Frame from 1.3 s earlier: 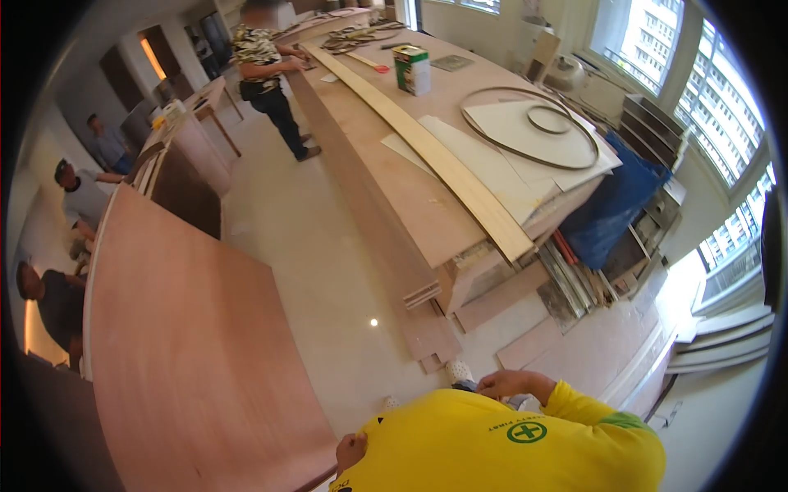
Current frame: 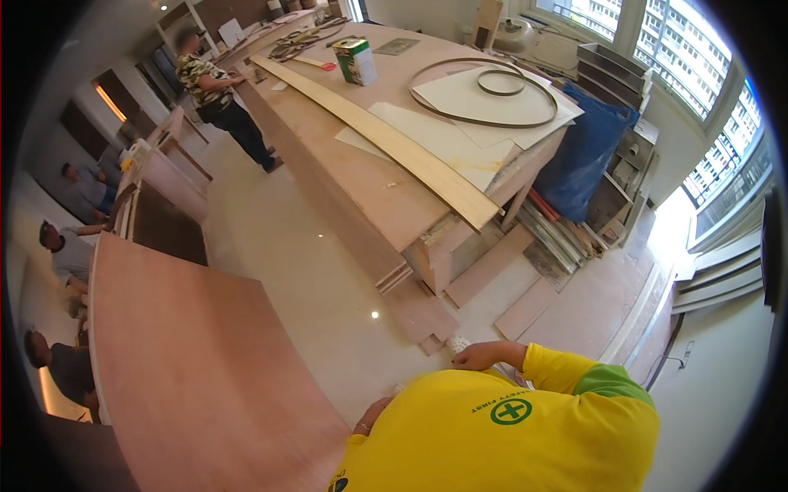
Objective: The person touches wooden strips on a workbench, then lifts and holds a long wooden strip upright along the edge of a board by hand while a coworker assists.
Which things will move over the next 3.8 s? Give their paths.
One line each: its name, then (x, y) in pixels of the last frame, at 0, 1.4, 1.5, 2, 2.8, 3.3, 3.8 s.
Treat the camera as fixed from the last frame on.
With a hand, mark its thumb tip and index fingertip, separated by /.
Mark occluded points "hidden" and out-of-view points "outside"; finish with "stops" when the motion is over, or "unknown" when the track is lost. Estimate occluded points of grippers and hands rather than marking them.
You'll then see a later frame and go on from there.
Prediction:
left hand: (390, 402)/(392, 402) (414, 377)/(417, 376) (422, 374)/(426, 371) (448, 356)/(448, 357) (444, 326)/(441, 325) (453, 346)/(449, 350) (431, 337)/(426, 346)
right hand: (452, 371)/(455, 372) (486, 369)/(489, 370) (487, 372)/(490, 372) (501, 379)/(502, 383) (492, 352)/(498, 353) (506, 319)/(508, 323) (497, 293)/(501, 294)

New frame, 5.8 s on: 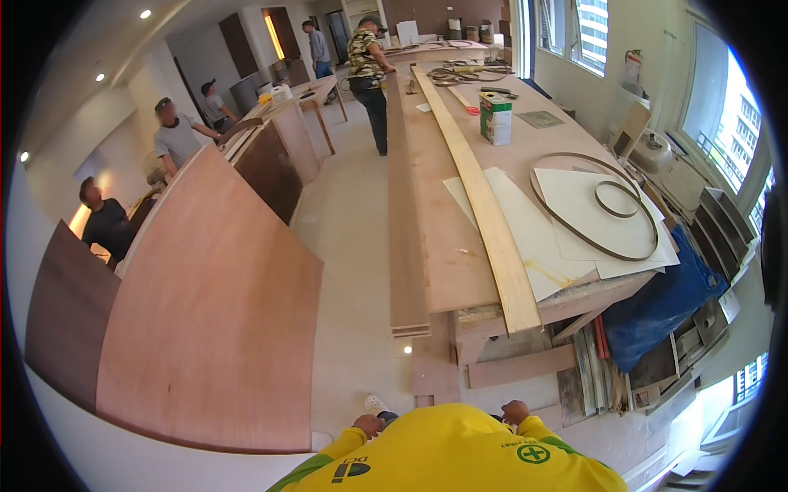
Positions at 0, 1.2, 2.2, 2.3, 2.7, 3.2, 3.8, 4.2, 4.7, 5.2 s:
left hand: (386, 422)/(382, 425) (385, 432)/(380, 438) (378, 438)/(379, 435) (378, 437)/(378, 434) (381, 431)/(376, 436) (379, 437)/(379, 438) (382, 430)/(378, 436) stops
right hand: (502, 420)/(504, 416) (492, 420)/(499, 417) (495, 423)/(498, 419) (495, 422)/(498, 418) (489, 417)/(491, 414) (495, 423)/(497, 421) (494, 422)/(495, 423) (485, 404)/(485, 407) (495, 422)/(498, 419) (497, 420)/(498, 418)

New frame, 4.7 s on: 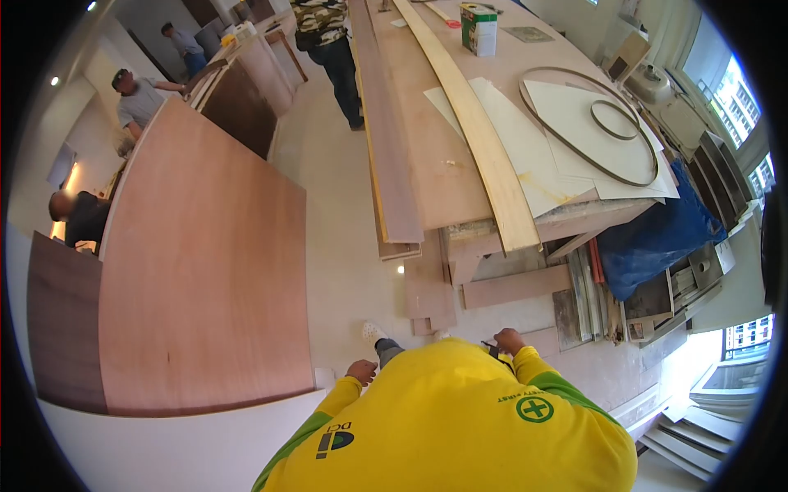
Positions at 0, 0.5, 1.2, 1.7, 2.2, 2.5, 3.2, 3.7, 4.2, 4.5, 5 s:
left hand: (379, 362)/(376, 369) (383, 358)/(381, 365) (382, 366)/(378, 370) (383, 360)/(380, 365) (383, 362)/(379, 366) (383, 359)/(380, 363) (384, 361)/(380, 366) (386, 357)/(380, 362) (407, 276)/(398, 245) (419, 271)/(401, 232) (442, 246)/(408, 196)

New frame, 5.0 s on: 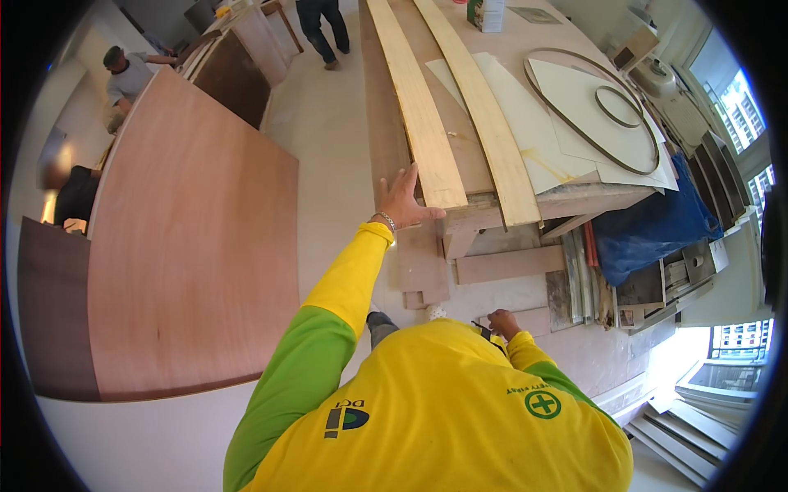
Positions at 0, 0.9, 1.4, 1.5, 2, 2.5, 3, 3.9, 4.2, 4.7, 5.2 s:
left hand: (443, 217)/(409, 165) (430, 205)/(418, 182) (437, 198)/(414, 171) (437, 199)/(413, 170) (429, 182)/(410, 159) stops
right hand: (487, 319)/(488, 322) (500, 329)/(501, 321) (587, 198)/(576, 203) (593, 192)/(579, 196) (592, 199)/(572, 206) (592, 198)/(572, 205) (590, 198)/(571, 204) (562, 199)/(571, 198) (559, 200)/(571, 197) stops

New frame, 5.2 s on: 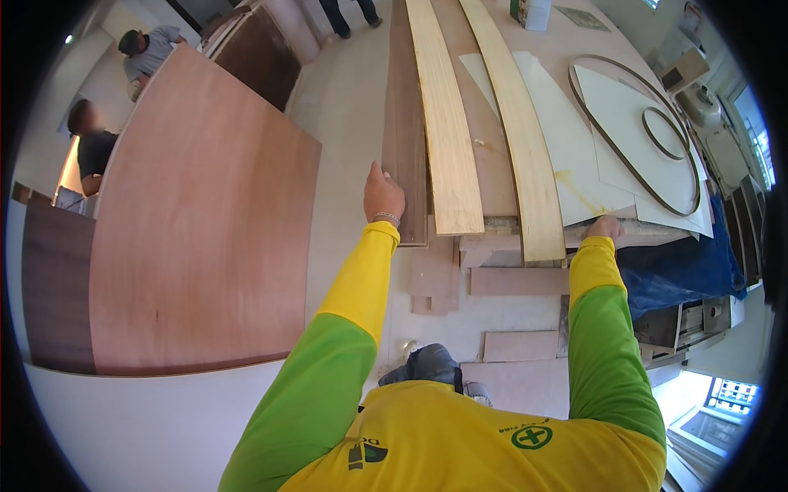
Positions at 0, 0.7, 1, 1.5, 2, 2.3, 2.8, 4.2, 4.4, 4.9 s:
long wooden strip with one dark veneered face and one pale face: (447, 114) (447, 114) (447, 114) (447, 114) (447, 114) (447, 114) (447, 114) (452, 73) (452, 72) (474, 79)
left hand: (388, 173)/(373, 162) (423, 180)/(381, 160) (420, 180)/(378, 157) (406, 172)/(378, 159) (405, 172)/(379, 161) (404, 172)/(381, 160) (401, 169)/(382, 158) (484, 223)/(462, 207) (484, 224)/(466, 200) (498, 229)/(495, 198)

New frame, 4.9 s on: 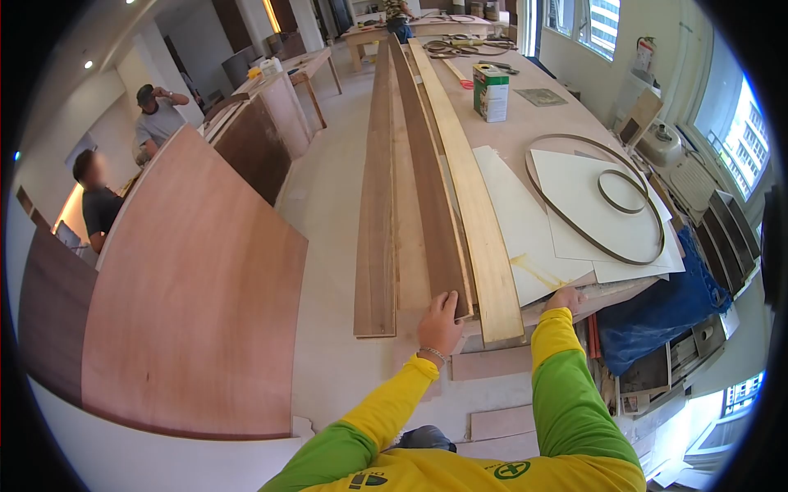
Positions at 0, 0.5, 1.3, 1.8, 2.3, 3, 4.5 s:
left hand: (456, 317)/(452, 291) (460, 319)/(461, 296) (402, 296)/(385, 279) (389, 287)/(388, 282) (388, 289)/(386, 279) (400, 297)/(386, 278) (400, 296)/(386, 278)

